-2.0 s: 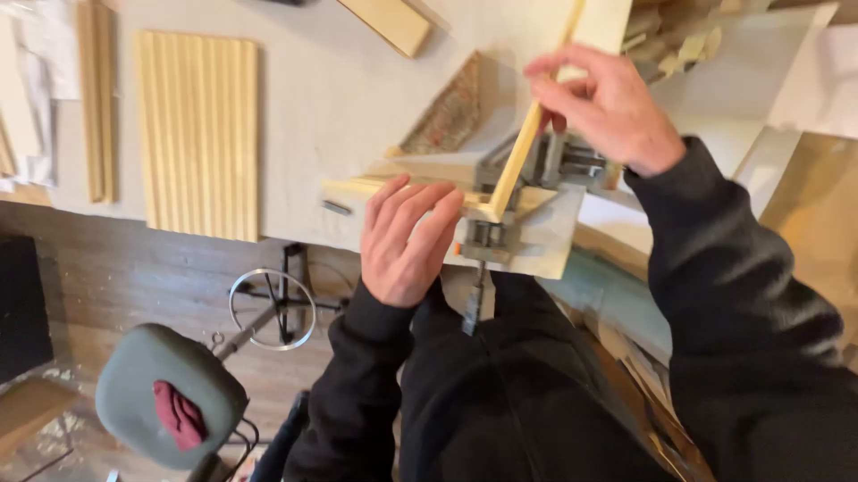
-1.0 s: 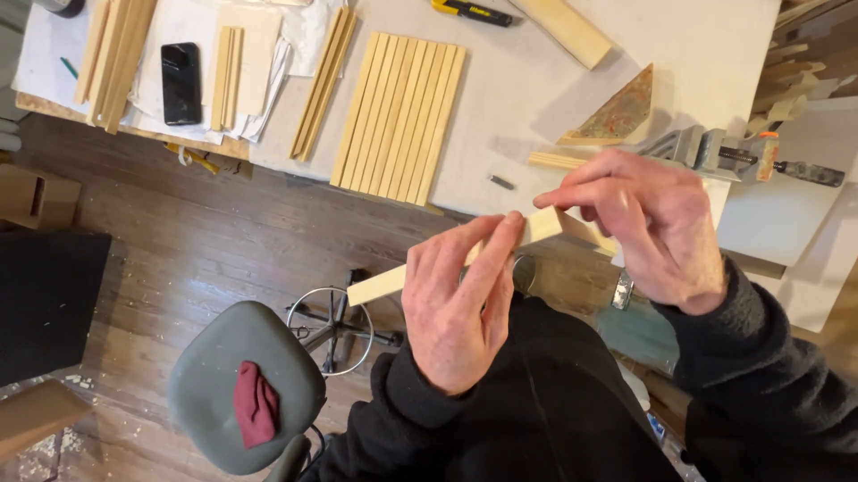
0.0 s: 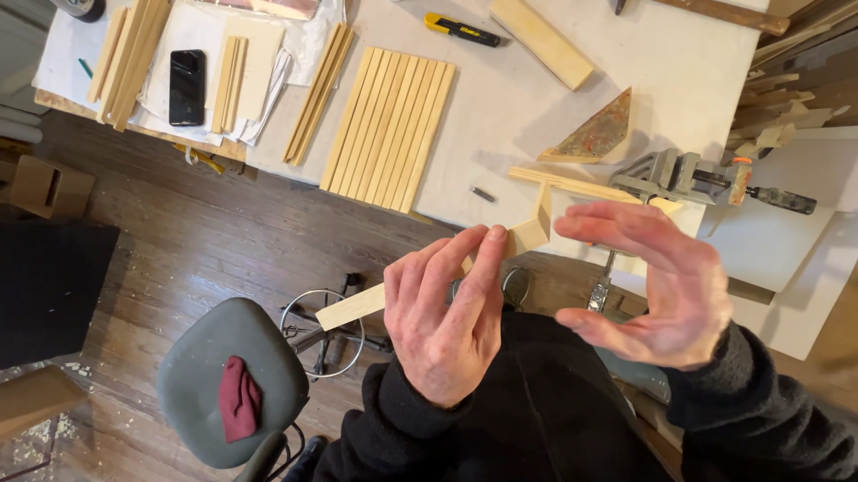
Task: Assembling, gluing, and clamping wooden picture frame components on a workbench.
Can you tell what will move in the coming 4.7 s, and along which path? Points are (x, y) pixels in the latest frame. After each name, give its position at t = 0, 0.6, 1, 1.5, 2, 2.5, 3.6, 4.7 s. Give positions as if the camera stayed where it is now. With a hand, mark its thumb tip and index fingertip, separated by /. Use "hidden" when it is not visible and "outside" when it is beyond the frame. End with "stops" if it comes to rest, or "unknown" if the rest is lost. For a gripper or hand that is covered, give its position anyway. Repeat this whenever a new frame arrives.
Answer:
L-shaped wooden frame corner: (531, 233) (518, 241) (426, 161) (454, 169) (448, 159) (451, 148) stops
yellow and black utility knife: (464, 29) (464, 29) (464, 29) (464, 29) (464, 29) (464, 29) (464, 29) (655, 321)
left hand: (488, 275)/(493, 226) (483, 272)/(479, 223) (386, 254)/(367, 241) (426, 249)/(413, 240) (429, 239)/(417, 241) (402, 230)/(400, 219) (495, 90)/(494, 46) (632, 240)/(653, 215)
right hand: (558, 313)/(628, 205) (582, 276)/(620, 218) (617, 237)/(597, 273) (442, 193)/(450, 180) (425, 199)/(444, 171) (425, 220)/(424, 201) (527, 222)/(523, 212) (679, 255)/(690, 240)

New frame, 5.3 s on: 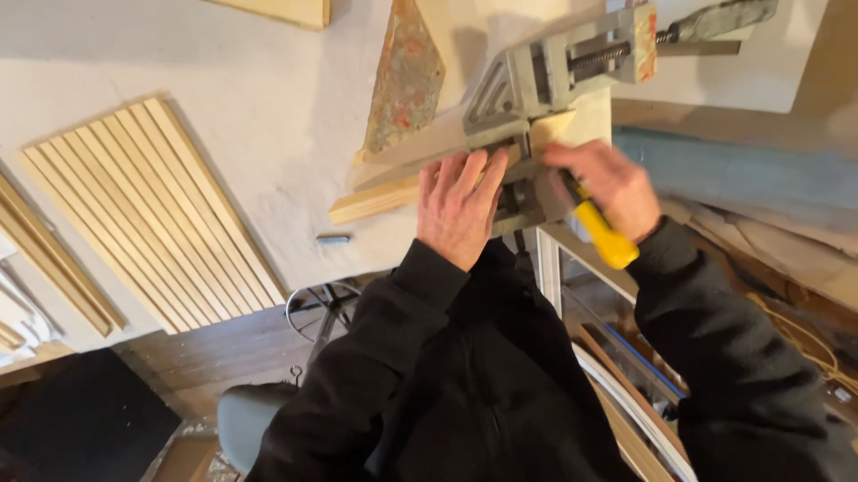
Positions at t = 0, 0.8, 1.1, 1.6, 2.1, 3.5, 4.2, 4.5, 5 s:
yellow and black utility knife: (597, 222) (610, 198) (606, 197) (606, 212) (573, 225) (91, 62) stops
long wooden frame strip: (44, 261) (44, 261) (44, 261) (44, 261) (44, 261) (73, 207) (92, 218) (84, 252) (87, 376)
left hand: (497, 183)/(506, 146) (498, 177)/(506, 142) (499, 182)/(506, 141) (491, 185)/(496, 143) (459, 274)/(454, 264) (117, 267)/(77, 258) (100, 269)/(84, 270) (116, 316)/(99, 312) (153, 414)/(149, 397)
right hand: (566, 167)/(559, 144) (567, 155)/(560, 133) (581, 166)/(564, 145) (568, 181)/(559, 158) (511, 253)/(500, 236) (162, 122)/(171, 101) (190, 216)/(195, 202) (103, 277)/(107, 256) outside

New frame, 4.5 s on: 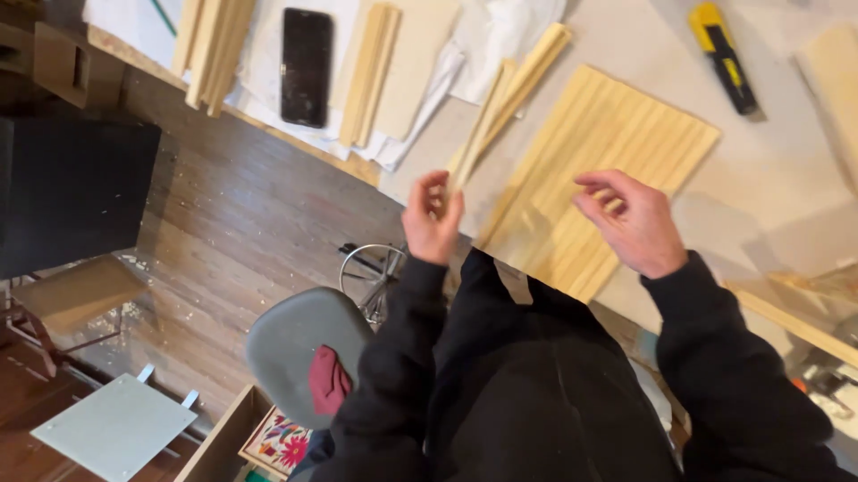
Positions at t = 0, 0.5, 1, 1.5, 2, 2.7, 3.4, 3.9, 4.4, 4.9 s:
wooden sanding block: (834, 94) (834, 94) (834, 94) (834, 94) (834, 94) (834, 94) (834, 94) (779, 158) (766, 207) (801, 213)
long wooden frame strip: (480, 127) (369, 214) (223, 228) (260, 227) (283, 208) (363, 178) (469, 266) (548, 278) (540, 297) (534, 306)
short wooden frame strip: (379, 76) (379, 76) (379, 76) (373, 59) (388, 158) (427, 201) (482, 262) (555, 272) (549, 291) (540, 297)
left hand: (458, 194)/(443, 175) (350, 273)/(352, 254) (205, 215)/(212, 206) (267, 190)/(275, 169) (298, 173)/(295, 151) (402, 217)/(378, 176) (474, 287)/(467, 246) (534, 302)/(540, 261) (527, 327)/(534, 280) (514, 339)/(526, 293)
right hand: (579, 198)/(579, 182) (407, 171)/(408, 160) (367, 177)/(371, 158) (360, 140)/(360, 118) (369, 185)/(372, 161) (410, 248)/(418, 234) (726, 160)/(800, 116) (780, 219)/(825, 182) (778, 267)/(789, 230) (815, 281)/(827, 239)

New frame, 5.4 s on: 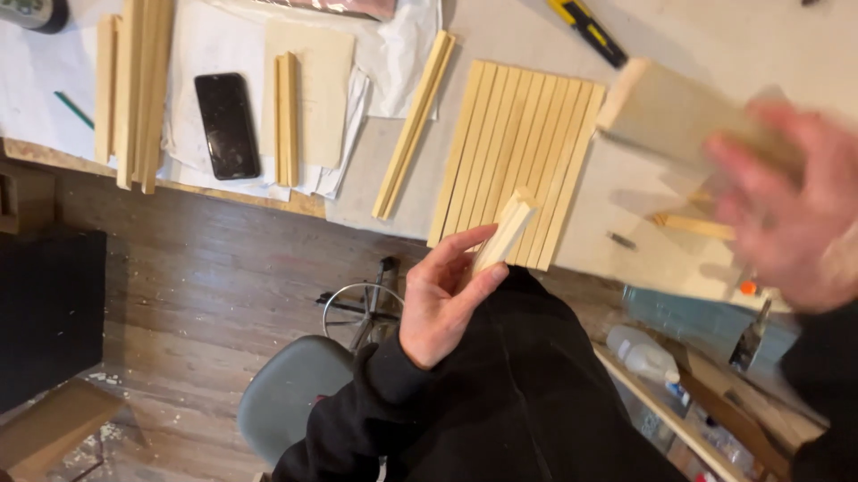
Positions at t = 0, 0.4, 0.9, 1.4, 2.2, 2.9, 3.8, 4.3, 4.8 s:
wooden sanding block: (697, 127) (643, 171) (587, 190) (563, 207) (555, 209) (556, 210) (611, 171) (637, 149) (644, 134)
long wooden frame strip: (500, 230) (517, 208) (414, 133) (352, 90) hidden hidden (354, 170) stops
short wooden frame strip: (508, 234) (549, 220) (429, 130) (368, 100) (385, 87) (386, 62) (567, 190) (555, 219) (545, 233)
left hand: (501, 278)/(496, 234) (538, 248)/(521, 206) (435, 145)/(407, 116) (370, 102)/(337, 58) (388, 105)/(369, 71) (384, 64)/(377, 58) (550, 216)/(551, 181) (536, 250)/(540, 218) (529, 262)/(529, 236)
right hand: (683, 197)/(692, 160) (630, 219)/(671, 148) (593, 208)/(603, 160) (568, 216)/(575, 174) (557, 217)/(565, 174) (560, 219)/(567, 176) (594, 233)/(628, 169) (614, 242)/(640, 185) (621, 200)/(655, 148)

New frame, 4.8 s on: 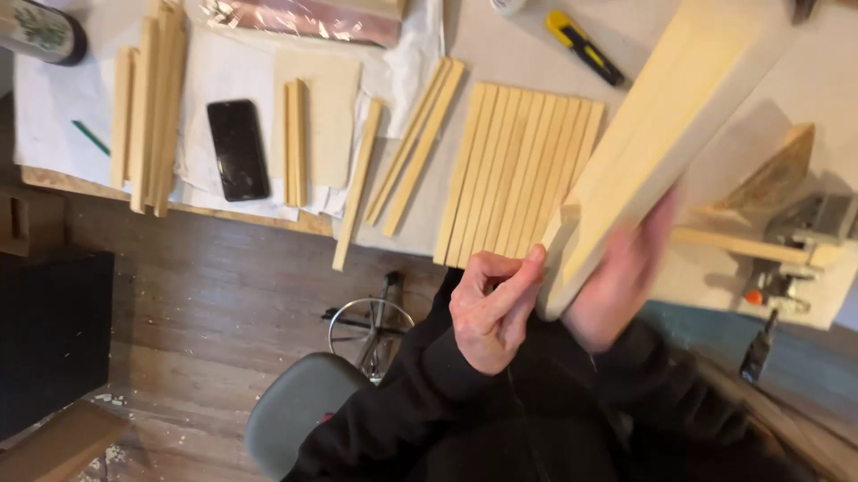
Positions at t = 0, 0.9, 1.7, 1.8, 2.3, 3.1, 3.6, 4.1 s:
wooden sanding block: (650, 147) (678, 140) (582, 212) (581, 211) (635, 186) (725, 78) (657, 41) (680, 27)
short wooden frame strip: (555, 248) (515, 250) (519, 240) (542, 233) (564, 248) (593, 228) (600, 231) (530, 174)
left hand: (540, 277)/(540, 252) (495, 278)/(490, 248) (507, 263)/(500, 227) (525, 265)/(524, 228) (539, 277)/(547, 243) (569, 258)/(580, 228) (582, 232)/(598, 200) (546, 208)/(533, 162)
right hand: (631, 213)/(661, 161) (721, 201)/(709, 161) (569, 259)/(605, 182) (571, 263)/(603, 190) (632, 259)/(673, 204) (725, 122)/(788, 53) (667, 79)/(680, 35) (680, 56)/(684, 21)

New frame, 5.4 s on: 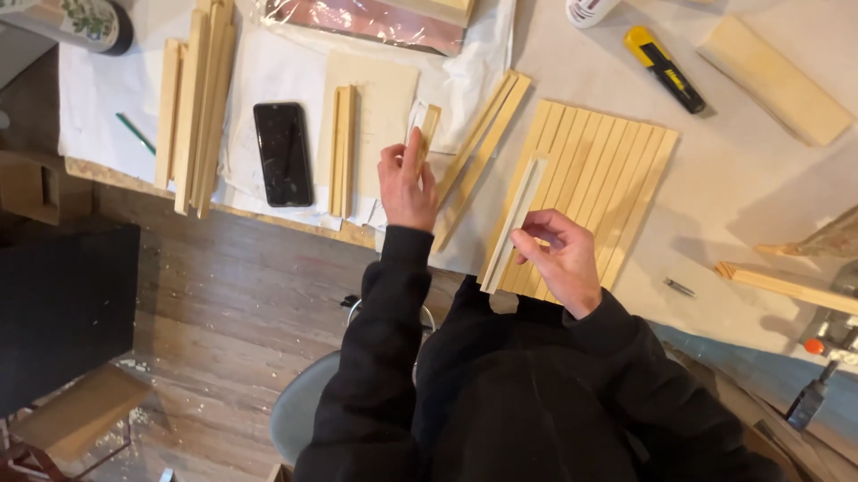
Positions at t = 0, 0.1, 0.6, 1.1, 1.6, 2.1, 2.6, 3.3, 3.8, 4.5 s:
long wooden frame strip: (421, 145) (440, 162) (496, 238) (516, 252) (521, 261) (520, 261) (520, 261) (515, 258) (439, 309) (462, 291)
short wooden frame strip: (515, 222) (516, 223) (546, 195) (597, 221) (612, 229) (613, 227) (614, 228) (605, 221) (494, 260) (535, 276)
white glue bottle: (590, 11) (590, 11) (590, 11) (590, 11) (590, 11) (590, 11) (590, 11) (590, 11) outside outside
left hand: (425, 168)/(414, 129) (445, 181)/(432, 140) (550, 221)/(511, 157) (576, 249)/(568, 220) (585, 261)/(583, 224) (584, 259)/(584, 226) (587, 258)/(584, 226) (580, 253)/(578, 221) (494, 284)/(479, 260) (524, 292)/(519, 262)
right hand: (517, 235)/(515, 226) (517, 237)/(517, 228) (526, 250)/(529, 231) (593, 223)/(600, 195) (607, 230)/(615, 201) (608, 229)/(619, 206) (609, 228)/(620, 205) (600, 224)/(604, 199) outside (851, 180)/outside

